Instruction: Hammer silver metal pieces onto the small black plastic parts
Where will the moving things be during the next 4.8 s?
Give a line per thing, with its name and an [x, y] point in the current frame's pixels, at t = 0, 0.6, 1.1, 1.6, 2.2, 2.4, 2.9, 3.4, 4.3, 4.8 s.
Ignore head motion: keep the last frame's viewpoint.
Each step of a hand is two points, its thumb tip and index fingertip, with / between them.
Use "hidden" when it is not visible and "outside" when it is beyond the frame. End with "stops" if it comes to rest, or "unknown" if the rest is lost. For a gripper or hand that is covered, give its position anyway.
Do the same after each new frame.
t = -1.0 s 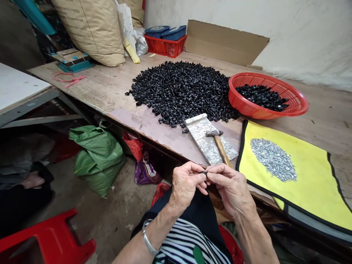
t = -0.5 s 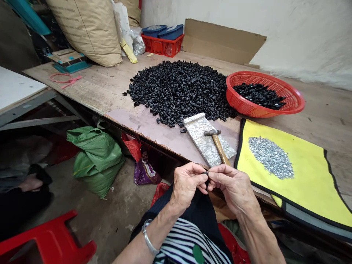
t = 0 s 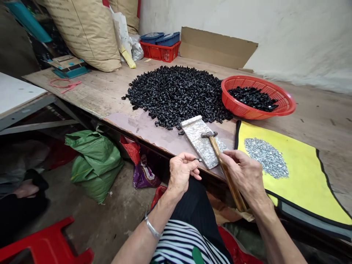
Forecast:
wooden-handled hammer: [221, 160] [229, 164] [228, 161] [220, 163] [237, 163] [222, 160] [212, 166] [220, 157] [222, 154] [222, 154]
small black plastic part: [199, 160] [197, 153] [197, 152] [197, 152] [197, 153] [197, 152] [196, 151] [193, 158] [205, 172] hidden
left hand: [202, 160]/[197, 160] [198, 154]/[196, 152] [198, 154]/[197, 154] [198, 154]/[196, 154] [199, 154]/[196, 154] [199, 154]/[196, 154] [200, 154]/[196, 154] [195, 159]/[190, 161] [203, 173]/[203, 181] [202, 172]/[200, 168]
right hand: [218, 157]/[220, 156] [225, 167]/[227, 172] [229, 174]/[228, 169] [228, 174]/[229, 169] [231, 176]/[233, 164] [226, 175]/[227, 165] [225, 176]/[226, 167] [219, 161]/[218, 154] [209, 174]/[205, 172] [218, 157]/[222, 162]

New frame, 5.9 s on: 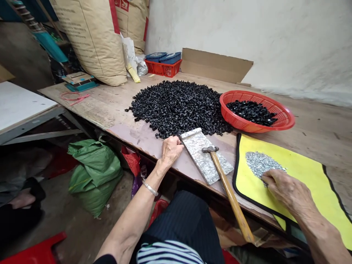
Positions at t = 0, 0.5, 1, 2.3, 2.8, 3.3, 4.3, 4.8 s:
small black plastic part: hidden [183, 149] [205, 167] [205, 186] [203, 185] [198, 166] [196, 163] [196, 164]
left hand: [183, 146]/[182, 146] [183, 148]/[178, 147] [205, 169]/[200, 164] [209, 192]/[206, 186] [208, 190]/[203, 186] [201, 169]/[197, 167] [199, 168]/[195, 164] [199, 168]/[193, 163]
right hand: [265, 176]/[264, 180] [270, 178]/[269, 180] [231, 184]/[229, 185] [208, 185]/[212, 185] [206, 184]/[208, 185] [217, 178]/[224, 177] [225, 187]/[224, 181] [225, 187]/[226, 182]

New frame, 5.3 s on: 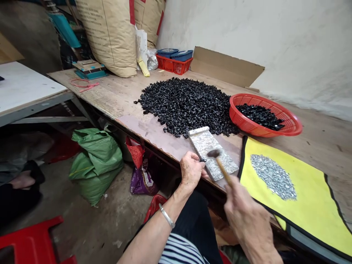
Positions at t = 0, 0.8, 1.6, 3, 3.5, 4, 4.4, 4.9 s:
wooden-handled hammer: [224, 172] [227, 171] [228, 168] [239, 169] stops
small black plastic part: [203, 161] [203, 160] [201, 170] hidden hidden hidden hidden hidden
small black plastic part: hidden hidden hidden hidden hidden [194, 146] [204, 158] [205, 159]
left hand: [206, 164]/[199, 158] [205, 164]/[198, 158] [203, 174]/[197, 167] [186, 151]/[186, 149] [187, 136]/[187, 137] [195, 143]/[189, 144] [205, 155]/[202, 153] [205, 156]/[200, 158]
right hand: [235, 186]/[235, 173] [233, 186]/[233, 175] [230, 175]/[226, 172] [265, 161]/[266, 160] [270, 174]/[267, 178] unknown

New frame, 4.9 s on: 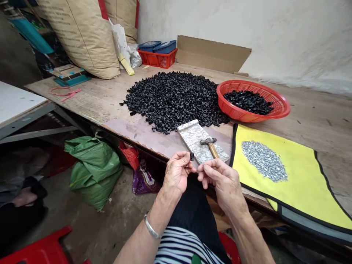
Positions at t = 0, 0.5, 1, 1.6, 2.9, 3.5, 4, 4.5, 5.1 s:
wooden-handled hammer: [215, 154] [215, 154] [215, 154] [215, 154] [220, 166] [221, 169] [216, 169] [224, 161] [210, 171]
small black plastic part: [192, 156] [198, 164] [197, 171] [196, 172] [195, 158] [194, 157] stops
left hand: [192, 153]/[188, 156] [199, 163]/[196, 165] [200, 171]/[194, 169] [199, 174]/[195, 174] [199, 158]/[193, 158] [199, 157]/[192, 158] [195, 159]/[191, 158] stops
right hand: [205, 164]/[203, 168] [201, 163]/[201, 167] [206, 166]/[205, 168] [199, 170]/[201, 169] [217, 174]/[223, 169] [224, 180]/[222, 178] [223, 183]/[222, 170] [228, 181]/[229, 170] [222, 182]/[223, 172]

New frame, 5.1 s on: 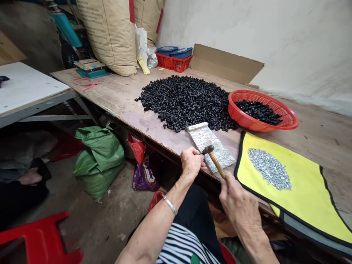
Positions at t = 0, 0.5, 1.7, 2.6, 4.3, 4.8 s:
wooden-handled hammer: [219, 168] [243, 163] [224, 164] [231, 165] stops
small black plastic part: [202, 154] [203, 154] [202, 154] [212, 181] hidden hidden
small black plastic part: hidden hidden hidden hidden [178, 132] [201, 151]
left hand: [204, 157]/[201, 155] [204, 156]/[201, 155] [203, 155]/[201, 156] [208, 183]/[206, 185] [178, 135]/[176, 134] [202, 154]/[198, 148]
right hand: [230, 179]/[231, 171] [233, 178]/[238, 166] [224, 173]/[224, 165] [217, 179]/[212, 183] [275, 170]/[281, 171] [242, 173]/[243, 175]

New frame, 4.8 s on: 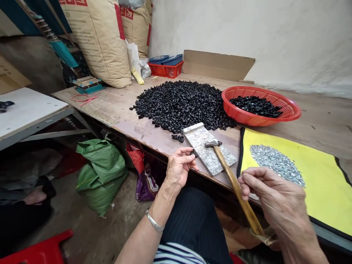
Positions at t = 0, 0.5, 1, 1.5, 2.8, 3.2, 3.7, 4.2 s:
small black plastic part: [195, 153] [206, 171] [204, 178] [206, 183] [208, 187] [208, 187] [204, 180] [201, 177]
tiny silver metal piece: hidden [228, 178] [209, 178] hidden [210, 186] [210, 186] [205, 180] [202, 177]
left hand: [196, 156]/[192, 150] [210, 171]/[203, 164] [213, 182]/[206, 177] [214, 186]/[208, 182] [213, 189]/[209, 188] [212, 187]/[208, 187] [204, 180]/[200, 182] [203, 177]/[197, 178]
right hand: [241, 173]/[243, 175] [228, 180]/[228, 178] [210, 179]/[211, 176] [209, 182]/[210, 182] [212, 186]/[214, 190] [211, 185]/[213, 188] [224, 172]/[226, 170] [221, 172]/[228, 174]

